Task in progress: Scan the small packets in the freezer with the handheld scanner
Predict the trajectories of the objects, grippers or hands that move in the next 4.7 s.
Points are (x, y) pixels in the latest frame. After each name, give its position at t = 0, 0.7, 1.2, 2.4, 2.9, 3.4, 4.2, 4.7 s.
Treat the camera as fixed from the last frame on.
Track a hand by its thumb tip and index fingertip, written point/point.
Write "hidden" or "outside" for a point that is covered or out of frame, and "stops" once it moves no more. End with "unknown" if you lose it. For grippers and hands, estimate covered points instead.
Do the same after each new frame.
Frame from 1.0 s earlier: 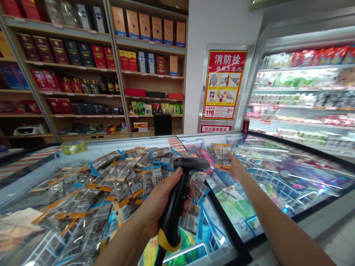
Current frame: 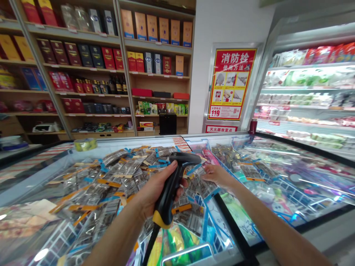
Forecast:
black and yellow handheld barcode scanner: (171, 188) (187, 207) (189, 208) (192, 211) (194, 215) (167, 189) (155, 179) (177, 199)
small clear packet with blue edge: (196, 174) (227, 160) (226, 161) (224, 159) (225, 159) (251, 166) hidden hidden
small clear packet with pale orange edge: hidden hidden hidden hidden hidden (192, 174) (188, 169) (220, 159)
left hand: (177, 163)/(182, 176) (198, 179)/(202, 196) (201, 181)/(200, 197) (210, 192)/(207, 201) (211, 194)/(209, 204) (182, 167)/(181, 182) (166, 161)/(168, 172) (191, 176)/(190, 189)
right hand: (202, 176)/(204, 175) (229, 153)/(229, 154) (229, 153)/(229, 154) (227, 153)/(226, 154) (231, 151)/(230, 153) (261, 158)/(264, 156) (192, 163)/(199, 170) (223, 156)/(223, 154)

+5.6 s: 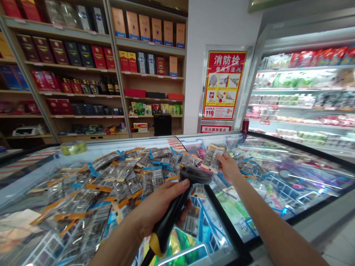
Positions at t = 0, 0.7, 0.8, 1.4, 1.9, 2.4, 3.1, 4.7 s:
black and yellow handheld barcode scanner: (176, 207) (173, 208) (171, 210) (164, 208) (170, 213) (169, 211) (171, 207) (157, 191)
small clear packet with pale orange edge: (212, 158) (213, 159) (213, 159) (212, 159) (211, 159) (211, 159) (211, 159) (233, 163)
left hand: (189, 179)/(189, 197) (185, 177)/(190, 195) (183, 177)/(190, 198) (174, 172)/(186, 194) (183, 178)/(189, 202) (183, 176)/(189, 198) (182, 174)/(187, 194) (164, 164)/(172, 180)

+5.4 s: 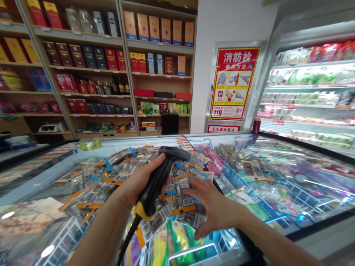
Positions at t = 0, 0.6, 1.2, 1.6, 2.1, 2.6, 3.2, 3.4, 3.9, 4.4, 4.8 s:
black and yellow handheld barcode scanner: (158, 181) (163, 185) (178, 199) (185, 204) (186, 203) (186, 201) (169, 186) (163, 181) (160, 181) (166, 186) (182, 203)
small clear packet of dark snacks: (201, 180) (199, 170) (221, 161) (220, 160) (220, 160) (220, 161) (235, 170) (240, 174) (255, 184) (255, 184) hidden
small clear packet with blue edge: hidden hidden hidden hidden hidden hidden (194, 172) (194, 172) (193, 171) (209, 166) (219, 159)
left hand: (164, 156)/(171, 172) (172, 159)/(177, 177) (189, 170)/(194, 192) (197, 172)/(202, 192) (197, 172)/(201, 192) (196, 170)/(201, 190) (176, 160)/(181, 176) (168, 157)/(177, 171) (168, 158)/(174, 173) (175, 161)/(180, 178) (197, 174)/(198, 194)
right hand: (196, 225)/(185, 185) (201, 165)/(204, 166) (219, 159)/(220, 157) (222, 157)/(223, 155) stops

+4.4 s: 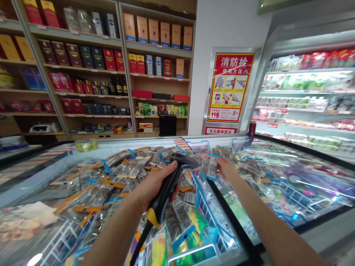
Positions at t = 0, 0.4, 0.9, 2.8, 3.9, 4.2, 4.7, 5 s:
black and yellow handheld barcode scanner: (166, 188) (183, 204) (184, 205) (169, 190) (180, 201) (172, 193) (165, 187) (164, 185)
small clear packet with blue edge: (209, 167) (219, 161) (216, 164) (234, 171) hidden hidden hidden hidden
small clear packet with orange edge: hidden (200, 159) (200, 159) hidden (217, 160) (229, 162) (240, 163) hidden
left hand: (176, 163)/(180, 180) (197, 176)/(198, 195) (198, 174)/(198, 193) (179, 163)/(184, 183) (195, 172)/(194, 191) (183, 167)/(185, 185) (174, 162)/(179, 177) (174, 161)/(179, 178)
right hand: (213, 159)/(215, 160) (222, 156)/(224, 157) (219, 158)/(222, 158) unknown

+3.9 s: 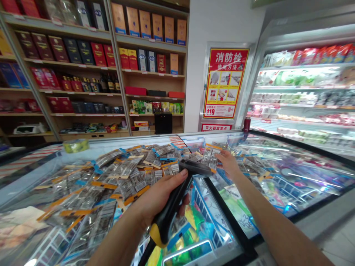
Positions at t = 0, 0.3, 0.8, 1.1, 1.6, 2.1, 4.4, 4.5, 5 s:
black and yellow handheld barcode scanner: (174, 200) (166, 193) (158, 187) (157, 184) (163, 193) (168, 194) (155, 186) (154, 187) (158, 187)
small clear packet with orange edge: (211, 157) (224, 158) (235, 159) hidden hidden hidden hidden hidden hidden
left hand: (188, 170)/(188, 190) (177, 165)/(179, 183) (167, 160)/(173, 176) (167, 159)/(173, 177) (176, 163)/(178, 183) (182, 166)/(182, 186) (165, 157)/(169, 176) (165, 157)/(169, 176) (169, 161)/(172, 179)
right hand: (214, 154)/(216, 153) (227, 154)/(229, 152) (234, 155)/(237, 153) unknown

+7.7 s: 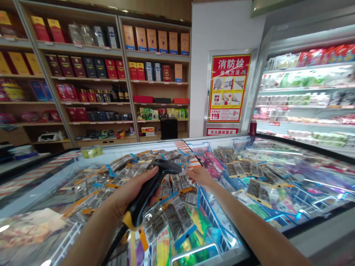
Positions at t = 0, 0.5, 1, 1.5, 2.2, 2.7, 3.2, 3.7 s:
black and yellow handheld barcode scanner: (146, 191) (145, 188) (172, 207) (172, 211) (178, 197) (176, 200) (163, 197) (143, 193)
small clear packet with orange edge: (185, 182) (193, 174) (208, 164) (208, 164) (209, 163) (210, 162) (220, 163) hidden
left hand: (160, 168)/(164, 183) (158, 166)/(162, 180) (183, 180)/(185, 200) (183, 181)/(185, 200) (186, 172)/(192, 190) (182, 171)/(192, 190) (171, 171)/(177, 188) (156, 167)/(160, 184)
right hand: (186, 173)/(189, 180) (196, 170)/(195, 170) (212, 162)/(213, 161) (212, 162)/(213, 161) (213, 162)/(214, 161) (213, 162)/(214, 161) (224, 161)/(225, 161) (214, 166)/(214, 167)

